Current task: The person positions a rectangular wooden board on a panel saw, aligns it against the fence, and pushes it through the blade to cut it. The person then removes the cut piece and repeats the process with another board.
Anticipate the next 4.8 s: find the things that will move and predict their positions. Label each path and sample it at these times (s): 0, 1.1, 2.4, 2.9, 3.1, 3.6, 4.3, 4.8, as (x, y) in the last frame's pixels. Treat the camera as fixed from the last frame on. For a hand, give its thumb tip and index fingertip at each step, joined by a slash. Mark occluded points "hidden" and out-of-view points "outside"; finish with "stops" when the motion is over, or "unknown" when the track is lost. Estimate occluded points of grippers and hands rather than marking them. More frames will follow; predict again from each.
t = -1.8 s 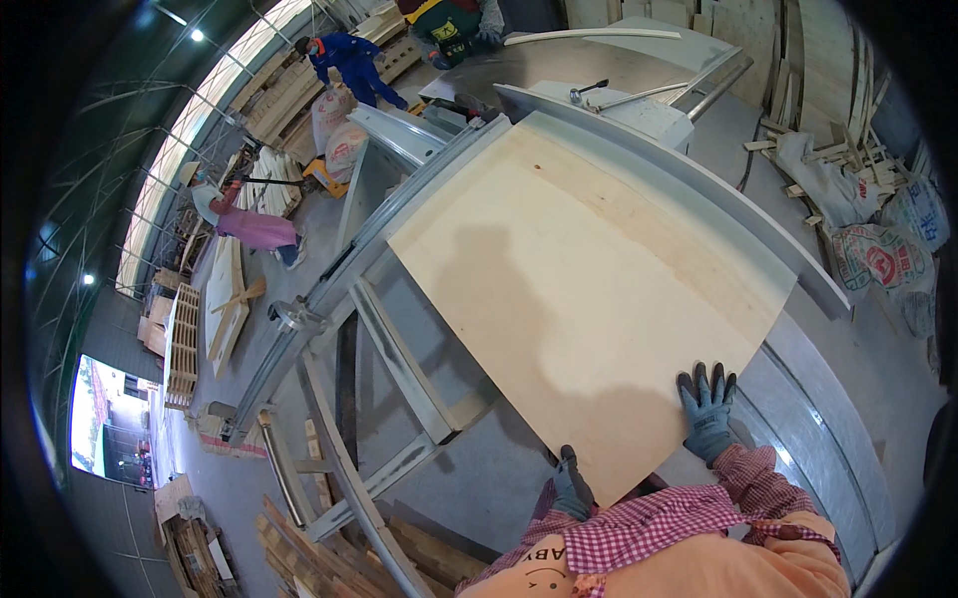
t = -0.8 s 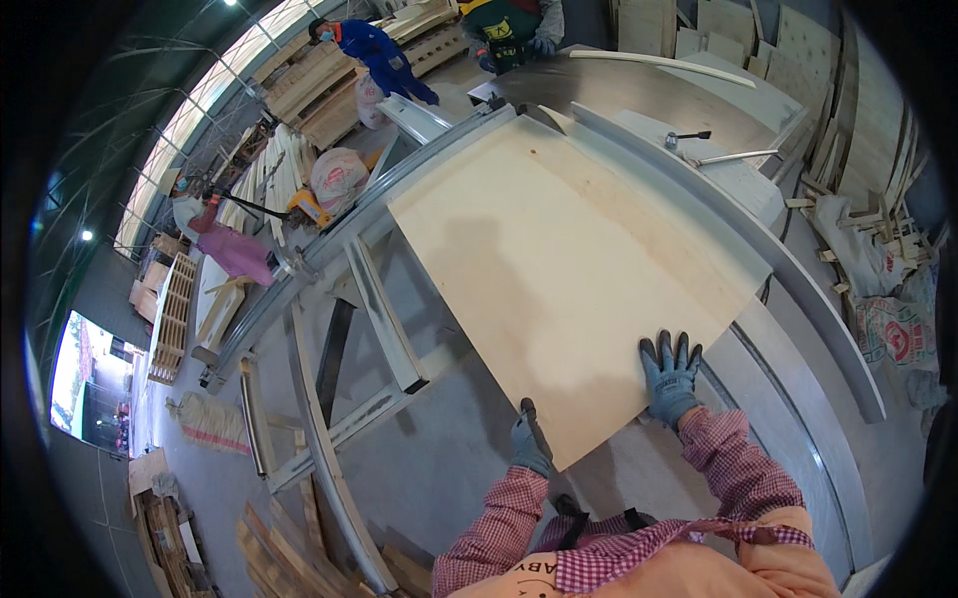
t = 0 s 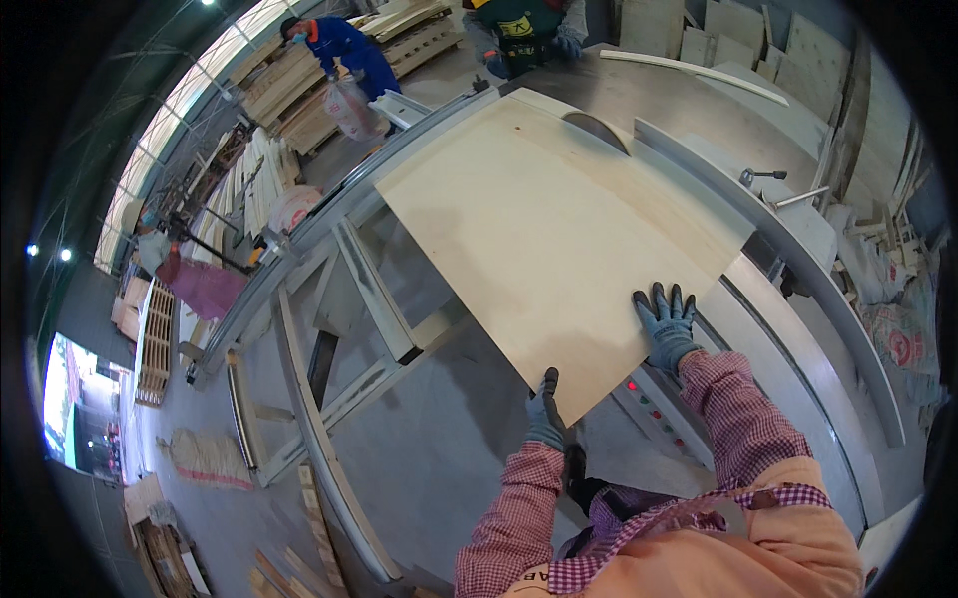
plywood board: (557, 233) (569, 239) (554, 264) (582, 297) (597, 318) (651, 395) (709, 465) (719, 478)
metal sliding saw carriage: (374, 292) (374, 292) (365, 297) (376, 321) (381, 341) (425, 422) (437, 533) (436, 567)
left hand: (549, 371)/(548, 368) (537, 377)/(541, 372) (564, 420)/(557, 414) (589, 460)/(581, 451) (608, 485)/(597, 471) (626, 542)/(612, 526) (647, 574)/(627, 557) (660, 585)/(641, 572)
right hand: (646, 356)/(636, 295) (644, 353)/(631, 301) (665, 393)/(653, 336) (690, 430)/(679, 377) (707, 449)/(700, 396) (747, 533)/(752, 476) (757, 565)/(778, 532) outside/(744, 585)

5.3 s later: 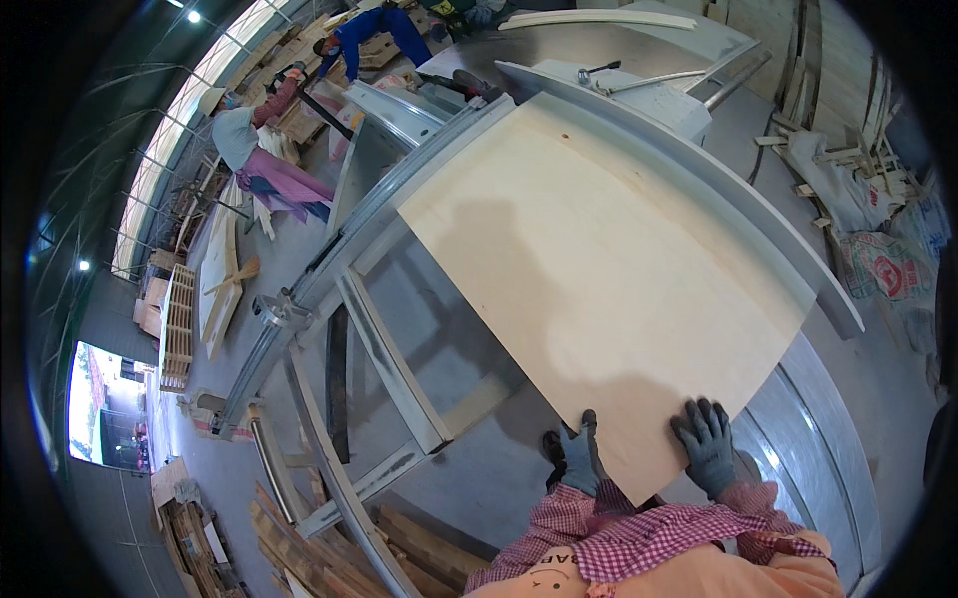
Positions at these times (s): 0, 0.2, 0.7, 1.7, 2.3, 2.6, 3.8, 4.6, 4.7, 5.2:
plywood board: (606, 277) (608, 276) (609, 281) (611, 291) (614, 288) (623, 289) (640, 315) (624, 342) (627, 334) (623, 328)
metal sliding saw carriage: (389, 362) (389, 362) (384, 362) (386, 368) (388, 369) (393, 364) (394, 373) (386, 389) (388, 386) (391, 382)
left hand: (589, 414)/(577, 406) (585, 411)/(573, 403) (578, 401)/(558, 391) (599, 412)/(585, 398) (615, 433)/(616, 424) (607, 435)/(615, 427) (607, 440)/(613, 429) (636, 470)/(632, 456) stops
right hand: (685, 449)/(675, 423) (683, 443)/(668, 417) (677, 443)/(659, 409) (685, 437)/(663, 398) (677, 439)/(657, 401) (673, 434)/(653, 405) (669, 429)/(649, 403) (685, 466)/(678, 438) stops

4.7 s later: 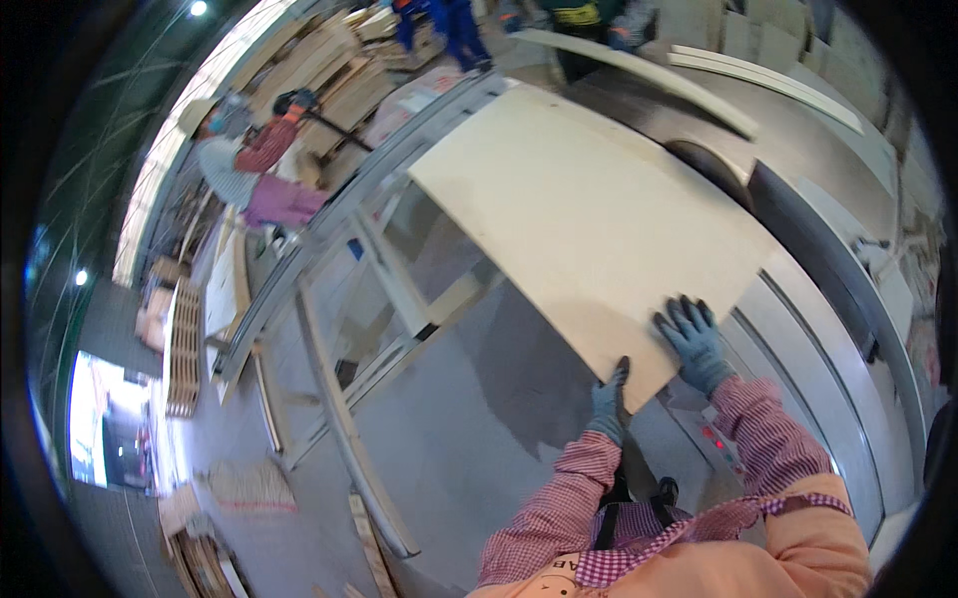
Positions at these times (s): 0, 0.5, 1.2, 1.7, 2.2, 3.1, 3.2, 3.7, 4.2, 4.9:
plywood board: (596, 224) (594, 223) (580, 223) (579, 215) (589, 202) (596, 174) (596, 172) (598, 179) (599, 173) (596, 187)
metal sliding saw carriage: (392, 275) (395, 272) (389, 264) (389, 261) (390, 258) (395, 253) (395, 253) (398, 260) (393, 263) (383, 275)
left hand: (628, 359)/(619, 356) (628, 364)/(618, 360) (597, 349)/(586, 347) (553, 305)/(514, 303) (554, 280)/(519, 263) (563, 243)/(535, 224) (563, 242)/(534, 222) (562, 238)/(536, 218) (567, 235)/(536, 216) (653, 312)/(654, 311)
right hand: (677, 358)/(659, 315) (678, 357)/(659, 315) (683, 366)/(662, 320) (680, 368)/(663, 328) (663, 419)/(644, 365) (665, 314)/(657, 288) (664, 312)/(656, 286) (664, 312)/(655, 283) (666, 305)/(657, 279) (661, 304)/(651, 276)

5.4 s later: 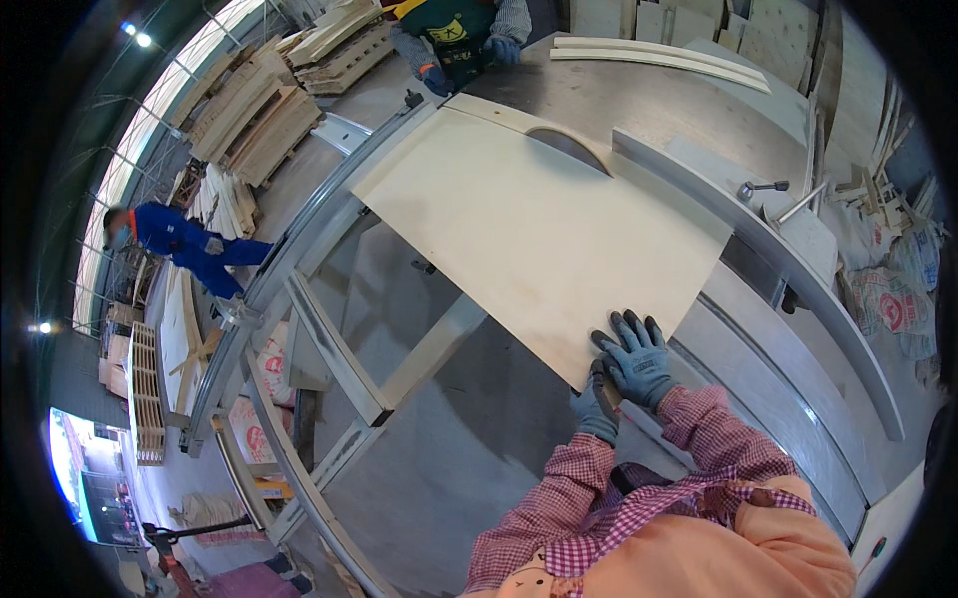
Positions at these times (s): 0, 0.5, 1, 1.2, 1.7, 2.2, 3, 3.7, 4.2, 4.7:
plywood board: (545, 236) (550, 238) (538, 242) (547, 245) (563, 258) (535, 255) (531, 252) (517, 241) (519, 234) (529, 207)
metal sliding saw carriage: (332, 350) (339, 342) (330, 354) (339, 352) (345, 345) (332, 356) (326, 349) (327, 331) stops
left hand: (591, 364)/(586, 354) (587, 365)/(596, 354) (585, 366)/(587, 358) (584, 363)/(587, 355) (602, 386)/(596, 375) (620, 393)/(609, 386) (597, 397)/(573, 389) (465, 285)/(431, 278) (465, 280)/(434, 272) (480, 250)/(451, 240)
right hand: (605, 363)/(595, 334) (604, 364)/(595, 334) (602, 364)/(595, 334) (599, 362)/(594, 331) (620, 390)/(612, 355) (630, 393)/(619, 359) (628, 392)/(617, 358) (636, 405)/(624, 370) (602, 419)/(600, 394) (607, 381)/(603, 347)

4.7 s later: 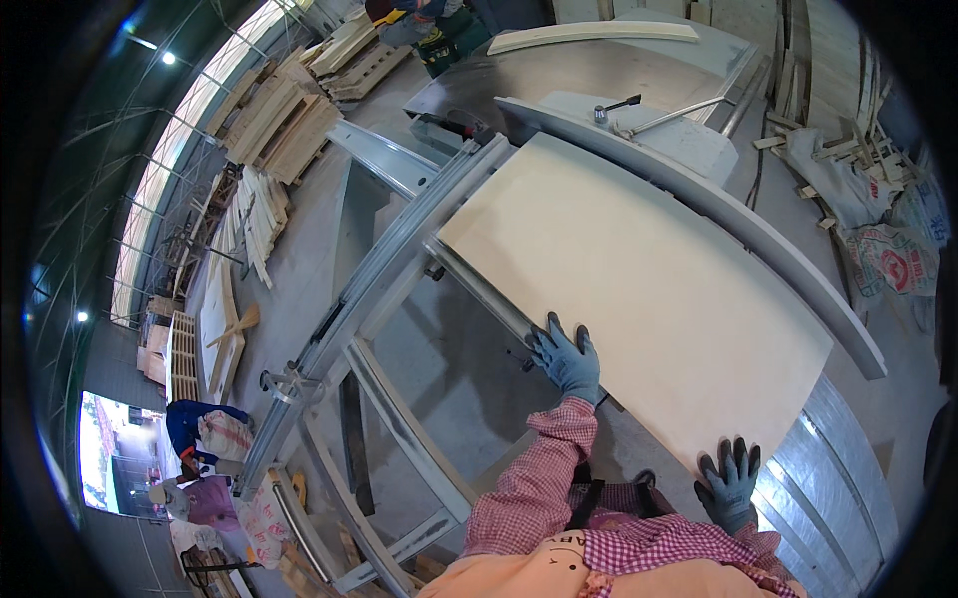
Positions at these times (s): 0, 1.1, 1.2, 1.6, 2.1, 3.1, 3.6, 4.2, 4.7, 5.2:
plywood board: (644, 287) (644, 277) (646, 279) (647, 285) (653, 296) (671, 312) (672, 310) (674, 321) (659, 327) (663, 343)
right hand: (700, 486)/(706, 460) (697, 473)/(704, 447) (698, 472)/(704, 447) (699, 471)/(702, 443) (698, 462)/(701, 435) (690, 458)/(694, 426) (683, 463)/(691, 427) (687, 460)/(699, 423) (695, 484)/(713, 451) (710, 521)/(729, 490)

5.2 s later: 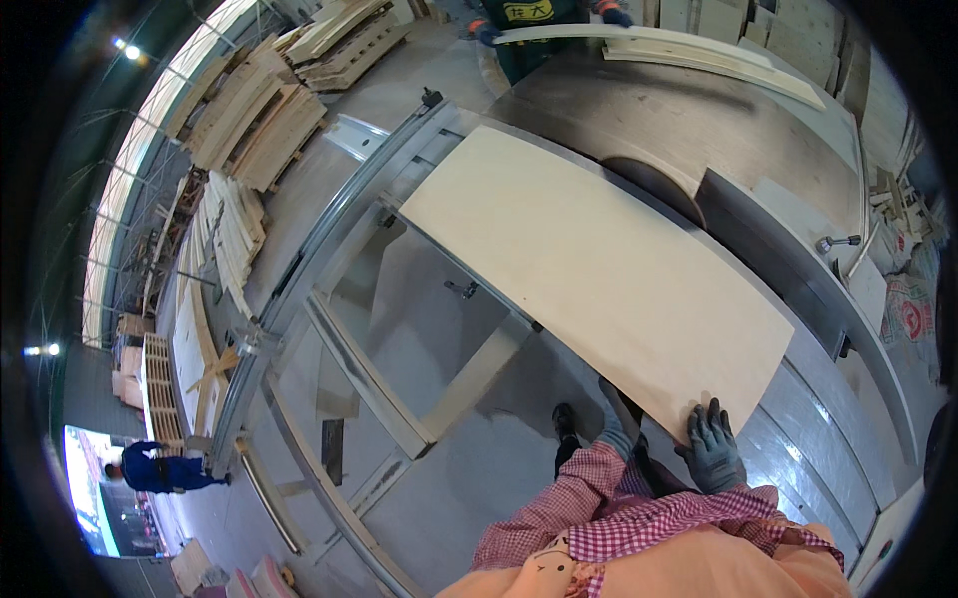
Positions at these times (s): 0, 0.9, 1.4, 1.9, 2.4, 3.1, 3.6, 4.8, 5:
plywood board: (602, 272) (600, 261) (593, 242) (591, 192) (585, 189) (593, 189) (596, 192) (611, 224) (613, 229)
left hand: (600, 379)/(621, 364) (526, 325)/(487, 308) (528, 278)/(486, 267) (523, 219)/(486, 212) (517, 216)/(480, 210) (511, 210)/(477, 205) (531, 222)/(496, 209) (602, 334)/(594, 344) (599, 333)/(587, 344)
right hand: (680, 452)/(693, 414) (689, 447)/(697, 410) (690, 445)/(701, 410) (689, 368)/(696, 336) (688, 362)/(688, 330) (685, 358)/(678, 327) (687, 354)/(681, 324) (669, 356)/(667, 316) (667, 356)/(666, 317)

